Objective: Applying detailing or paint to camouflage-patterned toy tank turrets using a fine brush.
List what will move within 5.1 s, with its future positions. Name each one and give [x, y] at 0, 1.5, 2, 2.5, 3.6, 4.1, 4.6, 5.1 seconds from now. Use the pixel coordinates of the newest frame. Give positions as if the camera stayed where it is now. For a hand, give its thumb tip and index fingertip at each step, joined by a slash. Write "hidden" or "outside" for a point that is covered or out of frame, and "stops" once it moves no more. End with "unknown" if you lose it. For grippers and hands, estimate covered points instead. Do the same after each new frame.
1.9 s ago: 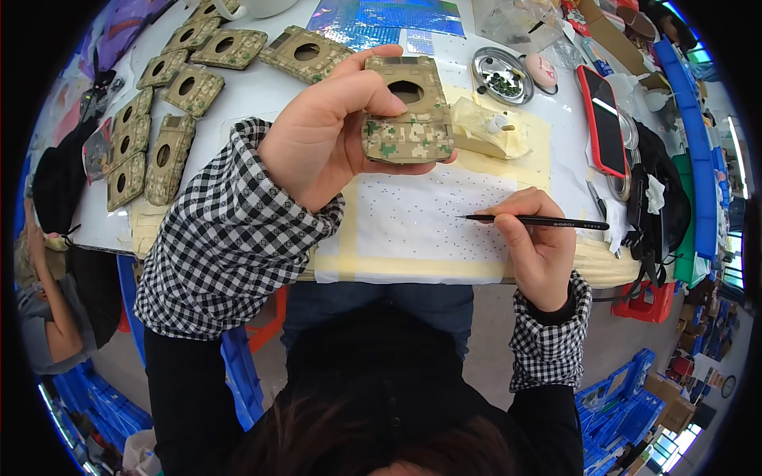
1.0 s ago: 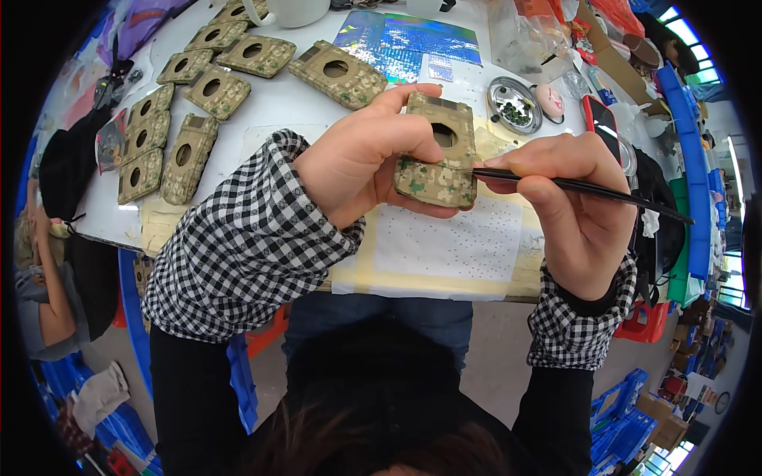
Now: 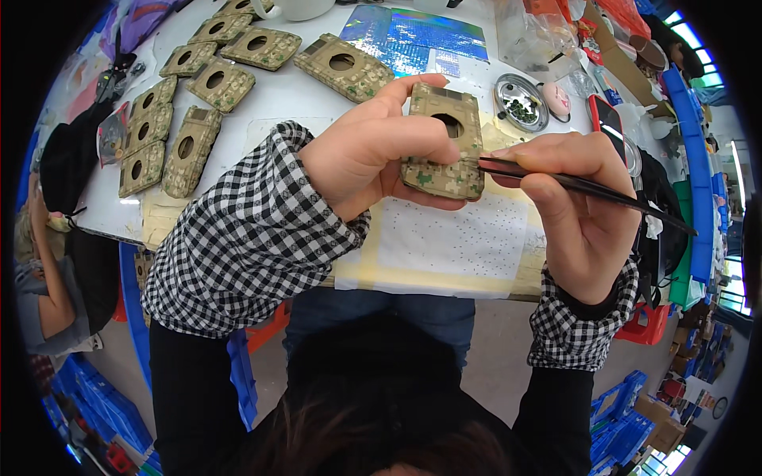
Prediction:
right hand: [521, 182]/[530, 162] [524, 182]/[528, 166] [528, 176]/[531, 166] [525, 177]/[531, 166] [527, 177]/[530, 166] [526, 177]/[530, 166] [537, 173]/[534, 164] [532, 178]/[533, 167]

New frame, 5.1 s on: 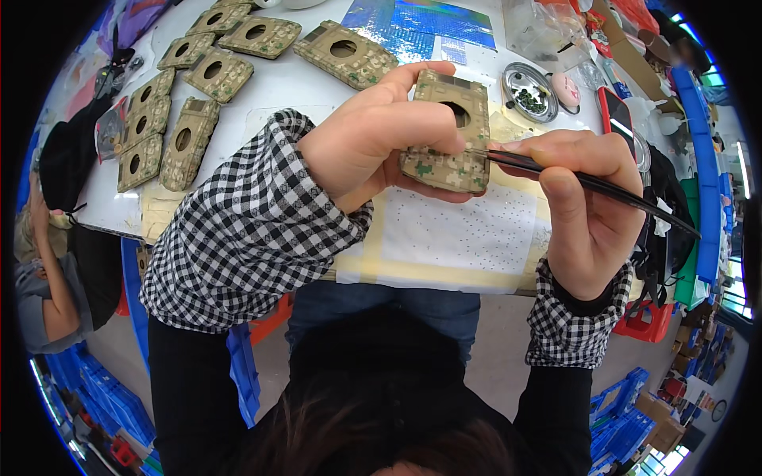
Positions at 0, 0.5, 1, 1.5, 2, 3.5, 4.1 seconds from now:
black tweezers: [589, 182] [585, 185] [608, 181] [583, 192] [603, 195] [614, 199] [596, 217]
left hand: [456, 135]/[453, 78] [455, 136]/[454, 77] [449, 121]/[454, 77] [441, 111]/[450, 82] [447, 120]/[454, 82] [453, 131]/[464, 88] [450, 111]/[447, 68]
right hand: [545, 169]/[544, 158] [534, 174]/[540, 161] [599, 178]/[576, 152] [549, 153]/[565, 134] [569, 145]/[584, 138] [590, 133]/[577, 131] [584, 171]/[588, 120]

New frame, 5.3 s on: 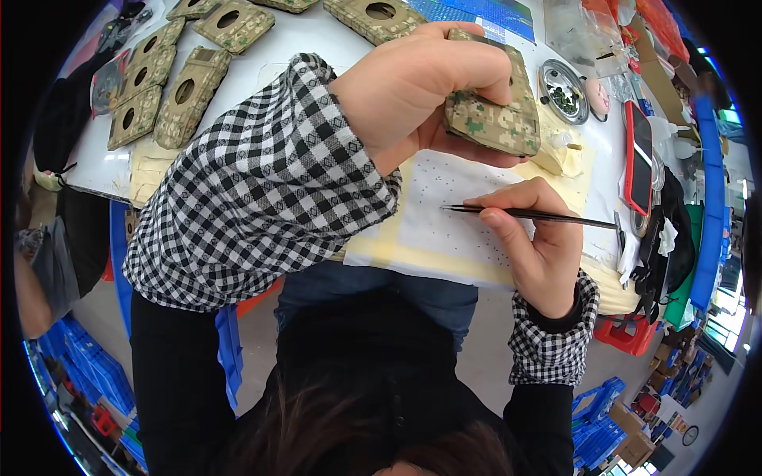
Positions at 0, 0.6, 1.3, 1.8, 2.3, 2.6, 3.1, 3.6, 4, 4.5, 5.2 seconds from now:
camouflage toy tank hull: [493, 98] [495, 98] [497, 100] [497, 99] [488, 103] [491, 116] [492, 120] [494, 124] [494, 123] [495, 130] [496, 132]
black tweezers: [532, 214] [534, 217] [535, 215] [538, 217] [624, 217] [657, 190] [648, 174] [645, 181] [646, 182] [641, 189] [641, 201]
left hand: [518, 86]/[504, 72] [519, 88]/[506, 72] [522, 89]/[512, 78] [524, 93]/[511, 61] [505, 92]/[491, 46] [502, 108]/[504, 65] [511, 109]/[509, 72] [512, 110]/[509, 74] [513, 126]/[505, 75] [511, 143]/[509, 81] [513, 133]/[513, 82]
right hand: [480, 214]/[487, 207] [483, 217]/[488, 210] [483, 215]/[488, 208] [489, 214]/[494, 210] [589, 204]/[590, 195] [636, 176]/[617, 158] [616, 159]/[604, 148] [603, 166]/[599, 150] [602, 168]/[601, 152] [594, 177]/[593, 157] [585, 190]/[593, 168]

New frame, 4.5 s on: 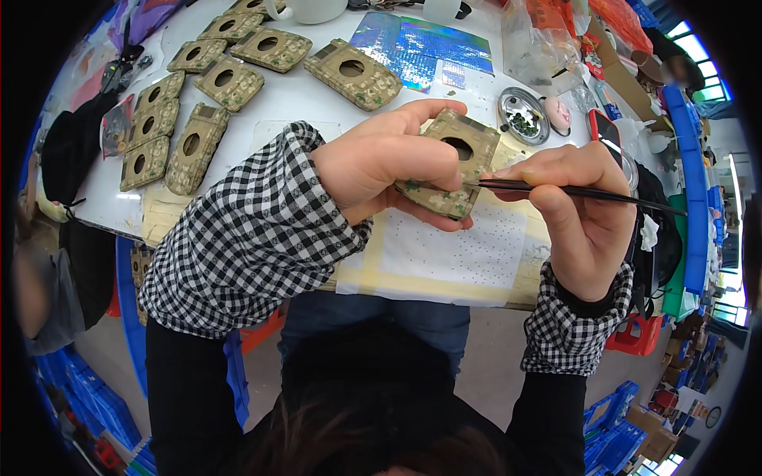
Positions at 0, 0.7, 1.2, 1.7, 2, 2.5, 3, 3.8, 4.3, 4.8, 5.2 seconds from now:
black tweezers: [580, 192] [579, 202] [574, 233] [578, 230] [576, 231] [573, 234] [573, 238] [571, 241] [579, 221] [573, 206] [572, 207]
left hand: [457, 176]/[464, 117] [457, 168]/[467, 118] [458, 164]/[466, 118] [456, 170]/[467, 117] [454, 170]/[469, 119] [454, 170]/[468, 120] [450, 172]/[472, 120] [450, 172]/[470, 121] [455, 168]/[469, 118] [455, 157]/[465, 110] [455, 157]/[464, 111]
right hand: [532, 191]/[532, 173] [525, 204]/[530, 184] [498, 227]/[528, 203] [504, 228]/[531, 200] [504, 232]/[530, 201] [501, 238]/[529, 203] [500, 242]/[523, 208] [500, 243]/[523, 210] [519, 215]/[535, 198] [532, 196]/[533, 182] [537, 194]/[537, 183]

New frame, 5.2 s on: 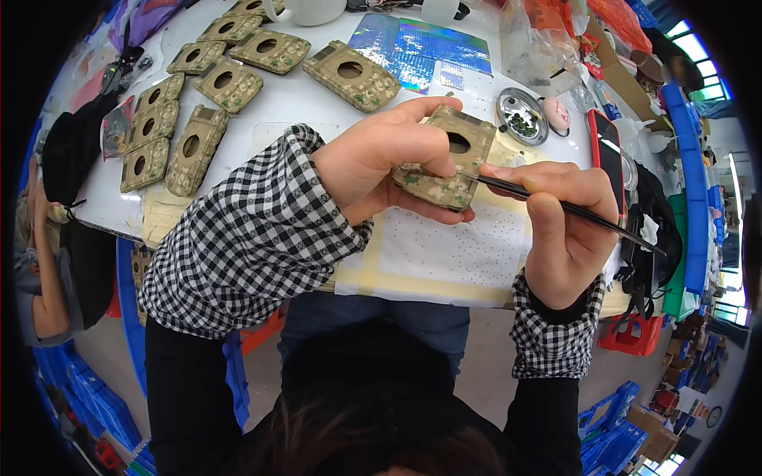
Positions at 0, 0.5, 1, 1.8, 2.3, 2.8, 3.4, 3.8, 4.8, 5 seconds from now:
camouflage toy tank hull: [446, 159] [446, 160] [448, 162] [448, 161] [448, 161] [448, 162] [449, 162] [449, 161] [435, 141] [432, 136]
black tweezers: [569, 207] [570, 208] [572, 209] [570, 209] [571, 211] [571, 212] [571, 213] [590, 203] [584, 228] [584, 226]
right hand: [534, 194]/[534, 184] [534, 196]/[536, 182] [520, 202]/[529, 186] [517, 203]/[527, 183] [527, 203]/[533, 184] unknown

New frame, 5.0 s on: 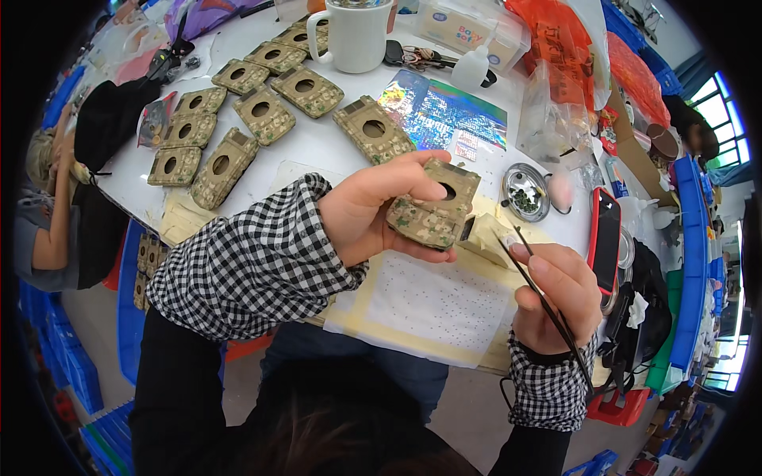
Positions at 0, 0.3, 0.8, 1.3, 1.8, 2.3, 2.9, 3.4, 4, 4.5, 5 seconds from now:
camouflage toy tank hull: [435, 205] [428, 183] [431, 189] [333, 214] [326, 189] [315, 193] stops
black tweezers: [551, 307] [553, 307] [562, 289] [571, 287] [580, 283] [579, 283] [577, 287] [572, 311] [577, 263] [542, 271] [592, 290]
camouflage toy tank hull: [224, 168] [224, 168] [224, 168] [224, 168] [224, 168] [224, 168] [232, 158] [226, 197] [239, 169] [426, 214] [446, 237]
left hand: [436, 187]/[452, 162] [423, 158]/[430, 124] [419, 164]/[427, 122] [316, 209]/[321, 166] [318, 188]/[301, 152] [317, 252]/[286, 176] [240, 176]/[216, 135] [223, 197]/[236, 165] [255, 156]/[268, 133] [378, 185]/[445, 193] [408, 204]/[451, 205]
right hand: [499, 291]/[532, 261] [508, 290]/[527, 256] [531, 269]/[540, 241] [553, 262]/[555, 228] [563, 253]/[561, 218] [563, 260]/[563, 221] [561, 269]/[566, 228] [557, 274]/[562, 232] [565, 222]/[567, 215] [512, 248]/[524, 232] [563, 249]/[573, 236]

